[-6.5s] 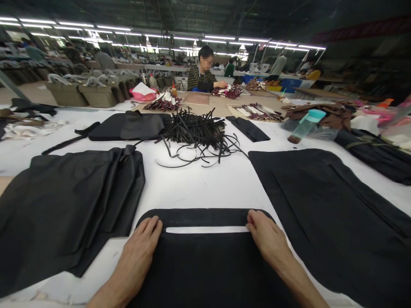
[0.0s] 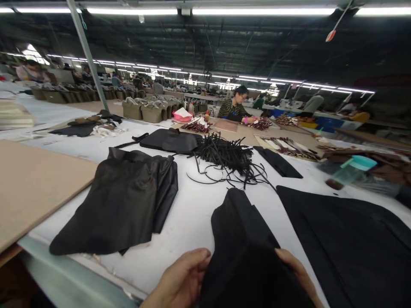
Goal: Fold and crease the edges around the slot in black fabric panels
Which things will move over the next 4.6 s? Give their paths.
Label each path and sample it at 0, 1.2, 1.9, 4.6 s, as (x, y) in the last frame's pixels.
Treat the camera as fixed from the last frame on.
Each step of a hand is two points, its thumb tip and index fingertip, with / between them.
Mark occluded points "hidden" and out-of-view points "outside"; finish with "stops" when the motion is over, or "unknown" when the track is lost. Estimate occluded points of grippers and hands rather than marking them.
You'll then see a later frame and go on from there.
black slotted fabric panel: (247, 261) (258, 271) (253, 279) (234, 300)
right hand: (271, 248)/(266, 256) (262, 252)/(264, 262) (286, 239)/(289, 261) (307, 306)/(297, 290)

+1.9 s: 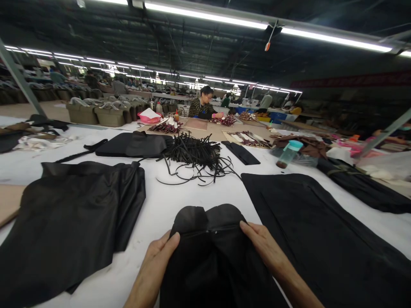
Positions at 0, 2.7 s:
black slotted fabric panel: (215, 265) (205, 290)
left hand: (180, 230)/(186, 228) (147, 273)/(152, 268)
right hand: (242, 220)/(246, 238) (262, 270)/(256, 260)

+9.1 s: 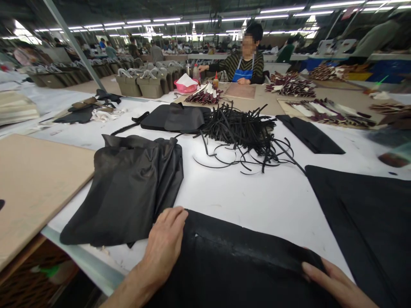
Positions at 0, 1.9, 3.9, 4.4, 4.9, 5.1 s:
black slotted fabric panel: (238, 274) hidden (242, 286) (239, 279) (243, 283) (245, 285)
left hand: (180, 225)/(190, 215) (206, 187)/(212, 189) unknown
right hand: (305, 260)/(290, 248) (263, 190)/(253, 190) (317, 293)/outside (315, 285)/(321, 303) (313, 283)/(326, 307) (308, 284)/(322, 307)

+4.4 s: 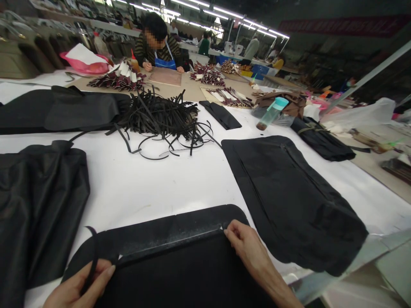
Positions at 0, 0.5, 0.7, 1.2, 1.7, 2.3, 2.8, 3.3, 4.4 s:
black slotted fabric panel: (173, 269) (174, 273) (176, 273) (173, 270) (176, 270) (173, 279) (172, 276) (176, 271) hidden
thin black strip: hidden (88, 265) (82, 273) (75, 275) (80, 270) outside outside outside hidden

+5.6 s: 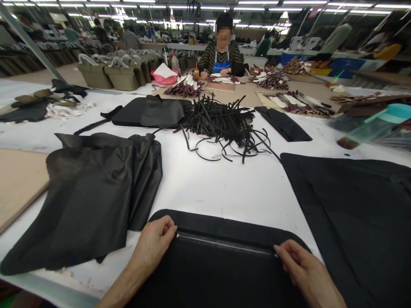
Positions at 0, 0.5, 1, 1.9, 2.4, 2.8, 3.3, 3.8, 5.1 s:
left hand: (176, 225)/(172, 236) (173, 226)/(172, 234) (173, 226)/(171, 235) (169, 235)/(181, 227) unknown

